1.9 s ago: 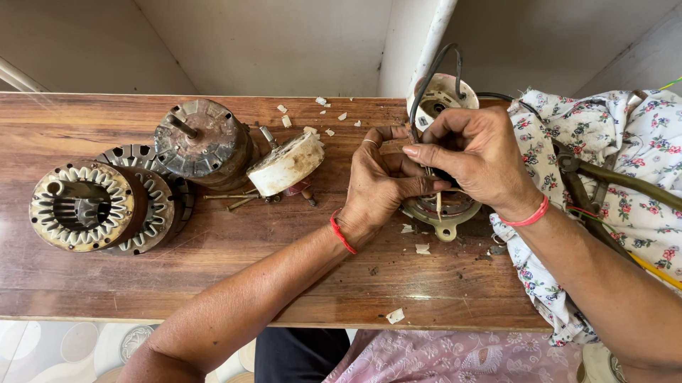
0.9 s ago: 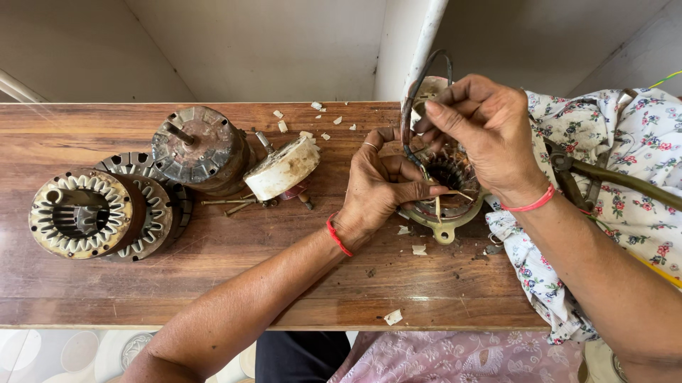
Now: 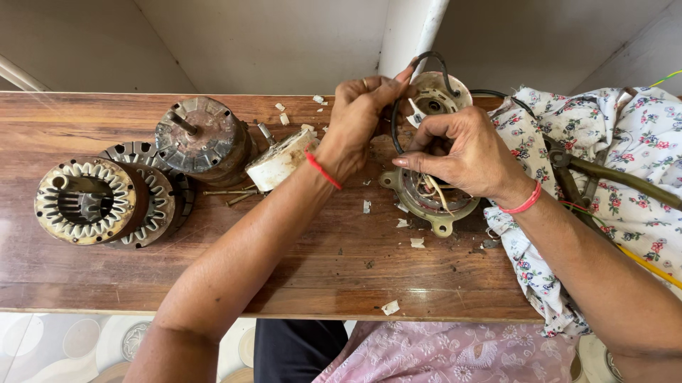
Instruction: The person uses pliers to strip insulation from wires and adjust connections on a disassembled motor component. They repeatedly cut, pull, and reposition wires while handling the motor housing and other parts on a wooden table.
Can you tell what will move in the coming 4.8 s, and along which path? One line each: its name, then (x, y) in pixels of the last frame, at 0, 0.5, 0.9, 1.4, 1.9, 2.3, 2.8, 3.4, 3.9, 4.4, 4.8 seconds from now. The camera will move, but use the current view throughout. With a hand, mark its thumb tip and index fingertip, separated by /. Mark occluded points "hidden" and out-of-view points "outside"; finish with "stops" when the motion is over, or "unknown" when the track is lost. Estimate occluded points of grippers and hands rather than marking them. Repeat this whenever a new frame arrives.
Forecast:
black power cable: (411, 70) (408, 80) (409, 84) (403, 79) (404, 79) (407, 76) (405, 78) (402, 79) stops
short cream insulation sleeve: (440, 195) (440, 195) (438, 203) (451, 185) (463, 180) (462, 179) (461, 178) (479, 178) (463, 173) (448, 169) hidden
left hand: (401, 79)/(411, 84) (395, 57)/(382, 62) (400, 154)/(401, 158) (395, 141)/(400, 148) (392, 136)/(400, 145) (412, 166)/(407, 138) (419, 171)/(410, 140) (417, 166)/(408, 130) (416, 162)/(412, 125) (413, 159)/(411, 127) (412, 159)/(410, 135)
right hand: (402, 164)/(416, 163) (422, 131)/(422, 135) (433, 194)/(430, 180) (436, 177)/(431, 170) (439, 171)/(435, 167) (444, 165)/(434, 157) (440, 171)/(435, 160) (441, 177)/(437, 166) (446, 176)/(444, 169) (456, 180)/(439, 165) (471, 175)/(457, 161)

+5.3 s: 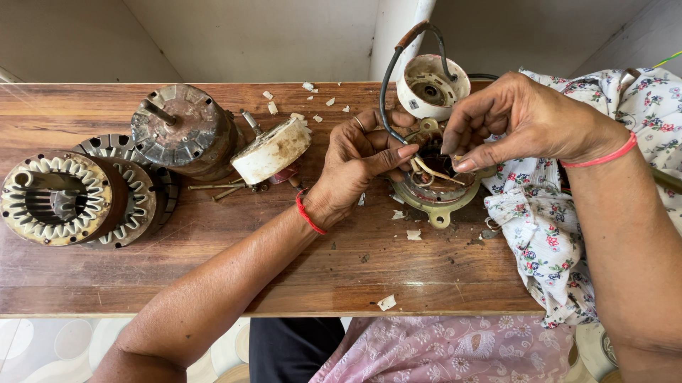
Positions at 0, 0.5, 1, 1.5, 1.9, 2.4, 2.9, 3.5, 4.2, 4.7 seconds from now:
motor stator in olive metal housing: (437, 177) (436, 172) (441, 172) (440, 171) (437, 173) (435, 206) stops
black power cable: (394, 57) (394, 54) (397, 51) (397, 51) (396, 70) (396, 70) (396, 70) (396, 70) (401, 91) (403, 83)
short cream insulation sleeve: hidden hidden (460, 70) (445, 74) (434, 97) (423, 123) (425, 131) stops
left hand: (410, 148)/(407, 125) (406, 149)/(408, 128) (412, 171)/(413, 143) (411, 172)/(406, 158) (378, 157)/(388, 129) (383, 164)/(393, 168) (381, 162)/(397, 160) (389, 194)/(409, 165) (420, 192)/(419, 187) (418, 189)/(415, 190)
right hand: (467, 169)/(450, 152) (512, 121)/(503, 106) (472, 63)/(474, 56) (450, 91)/(452, 83) (465, 132)/(453, 129) (449, 132)/(444, 124) (446, 132)/(443, 127) (433, 153)/(442, 145) (433, 148)/(439, 140) (441, 144)/(440, 137)

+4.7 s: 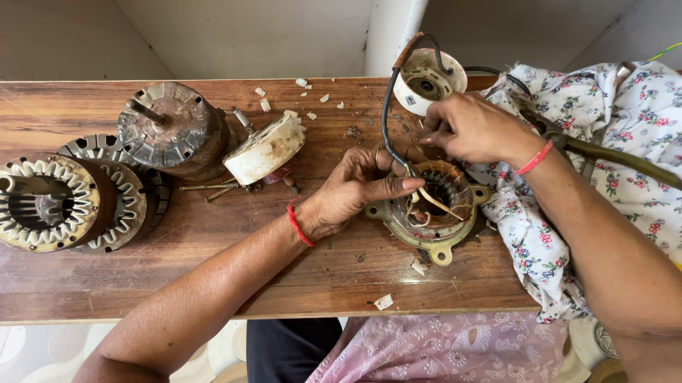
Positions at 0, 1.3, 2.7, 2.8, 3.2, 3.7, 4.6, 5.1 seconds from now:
left hand: (412, 188)/(409, 189) (414, 184)/(415, 186) (407, 164)/(407, 176) (408, 165)/(409, 178) (406, 160)/(415, 173) (403, 158)/(413, 165) (397, 155)/(397, 166) (398, 154)/(405, 164)
right hand: (436, 140)/(435, 133) (439, 148)/(446, 143) (435, 162)/(430, 147) (430, 178)/(425, 163) (440, 173)/(426, 162) (441, 177)/(427, 162) (434, 160)/(428, 146) (440, 161)/(427, 146)

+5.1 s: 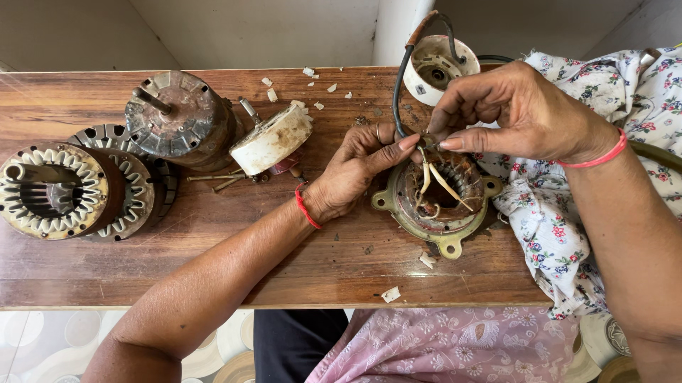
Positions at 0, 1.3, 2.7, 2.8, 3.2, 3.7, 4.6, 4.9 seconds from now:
left hand: (407, 143)/(414, 153) (426, 157)/(422, 162) (416, 149)/(400, 164) (418, 151)/(407, 164) (422, 157)/(420, 159) (422, 163)/(426, 159) (418, 175)/(422, 169) (418, 175)/(422, 167)
right hand: (450, 150)/(437, 134) (438, 181)/(428, 139) (447, 169)/(428, 136) (445, 166)/(427, 136) (444, 174)/(429, 137) (448, 174)/(428, 139) (450, 175)/(430, 139) (449, 191)/(442, 151)

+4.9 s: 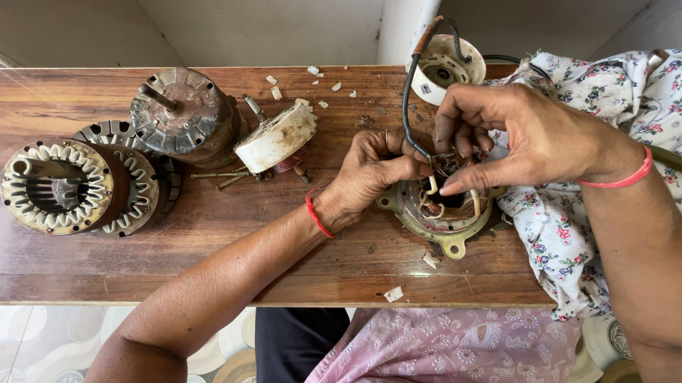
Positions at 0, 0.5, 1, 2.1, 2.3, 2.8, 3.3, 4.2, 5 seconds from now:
left hand: (421, 173)/(425, 165) (423, 172)/(427, 168) (419, 155)/(421, 165) (425, 152)/(424, 158) (419, 154)/(400, 158) (436, 194)/(438, 179) (427, 194)/(431, 180) (422, 168)/(416, 191) (427, 179)/(418, 171)
right hand: (453, 189)/(446, 148) (451, 185)/(443, 158) (452, 180)/(455, 164) (448, 141)/(432, 120) (441, 150)/(423, 127) (437, 162)/(419, 134) (434, 158)/(431, 134) (433, 154)/(439, 129) (432, 155)/(438, 131)

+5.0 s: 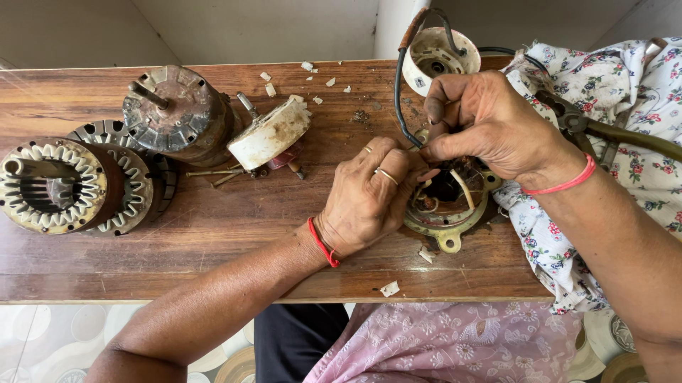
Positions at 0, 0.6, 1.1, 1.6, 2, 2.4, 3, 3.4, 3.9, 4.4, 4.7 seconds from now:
motor stator in olive metal housing: (439, 194) (439, 193) (439, 193) (444, 187) (445, 187) (452, 179) (448, 181) (447, 179) (444, 176) (455, 170) (462, 163)
black power cable: (401, 60) (401, 59) (400, 57) (403, 51) (403, 49) (409, 38) (412, 51) (413, 48) (410, 48) (421, 32) (421, 32)
left hand: (424, 176)/(415, 169) (418, 161)/(404, 182) (429, 179)/(422, 167) (435, 173)/(418, 166) (435, 175)/(423, 161) (432, 157)/(416, 161) (428, 145)/(403, 122) (439, 152)/(407, 113) (433, 145)/(396, 113) (408, 133)/(365, 101) (374, 163)/(353, 118)
right hand: (429, 151)/(434, 127) (427, 152)/(434, 126) (430, 147)/(435, 124) (432, 148)/(439, 124) (431, 147)/(437, 123) (436, 144)/(448, 115) (472, 139)/(480, 115) (449, 174)/(459, 156) (444, 168)/(456, 170) (454, 164)/(468, 165) (459, 155)/(473, 157)

